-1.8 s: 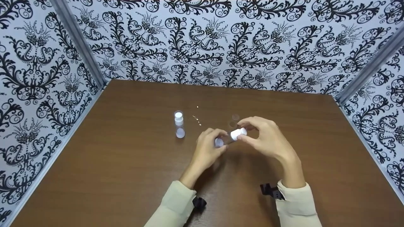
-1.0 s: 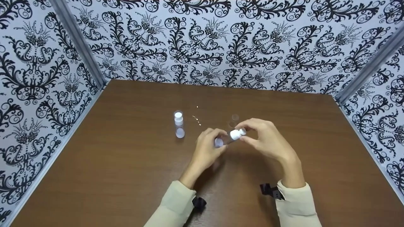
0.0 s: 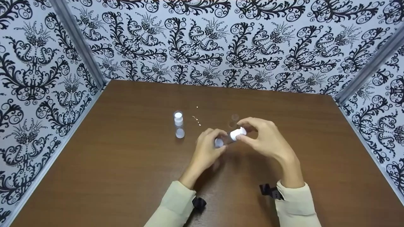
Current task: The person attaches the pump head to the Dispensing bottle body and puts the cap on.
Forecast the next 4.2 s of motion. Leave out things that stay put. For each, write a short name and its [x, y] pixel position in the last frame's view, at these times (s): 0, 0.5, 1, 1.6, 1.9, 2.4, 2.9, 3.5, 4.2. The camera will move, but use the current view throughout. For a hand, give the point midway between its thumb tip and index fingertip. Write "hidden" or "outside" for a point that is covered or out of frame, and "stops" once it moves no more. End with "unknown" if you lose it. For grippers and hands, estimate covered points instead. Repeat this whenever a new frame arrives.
right hand: [238, 133] [238, 135] [238, 136] [237, 137] [237, 137] [238, 136] [238, 136] [244, 133] [248, 123]

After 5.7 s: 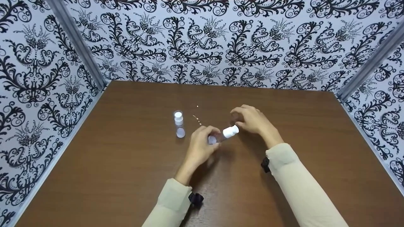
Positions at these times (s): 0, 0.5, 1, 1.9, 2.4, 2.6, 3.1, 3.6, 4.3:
clear plastic cap: [234, 119] [235, 119] [237, 118] [245, 115] [248, 116] [250, 116] [252, 118] [251, 120] [247, 122]
right hand: [235, 120] [235, 120] [237, 119] [244, 114] [250, 116] [252, 117] [255, 118] [254, 121] [250, 123]

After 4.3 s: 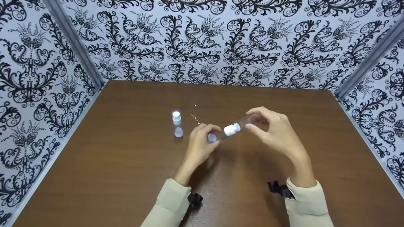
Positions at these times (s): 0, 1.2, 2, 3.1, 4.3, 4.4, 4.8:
clear plastic cap: [246, 121] [241, 125] [236, 128] stops
right hand: [248, 122] [241, 127] [238, 129] [238, 132] stops

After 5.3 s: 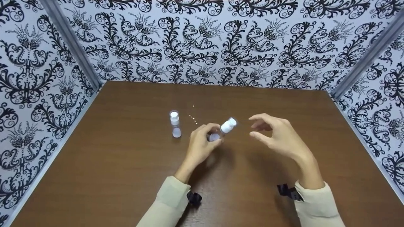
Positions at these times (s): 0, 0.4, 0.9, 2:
clear dispensing bottle body: [218, 133] [214, 126] [210, 123] [208, 125]
white pump head: [229, 125] [221, 117] [213, 112] [209, 116]
clear plastic cap: [230, 124] [222, 116] [213, 111] [209, 115]
left hand: [223, 136] [219, 129] [215, 124] [212, 128]
right hand: [251, 129] [258, 131] [260, 134] [260, 137]

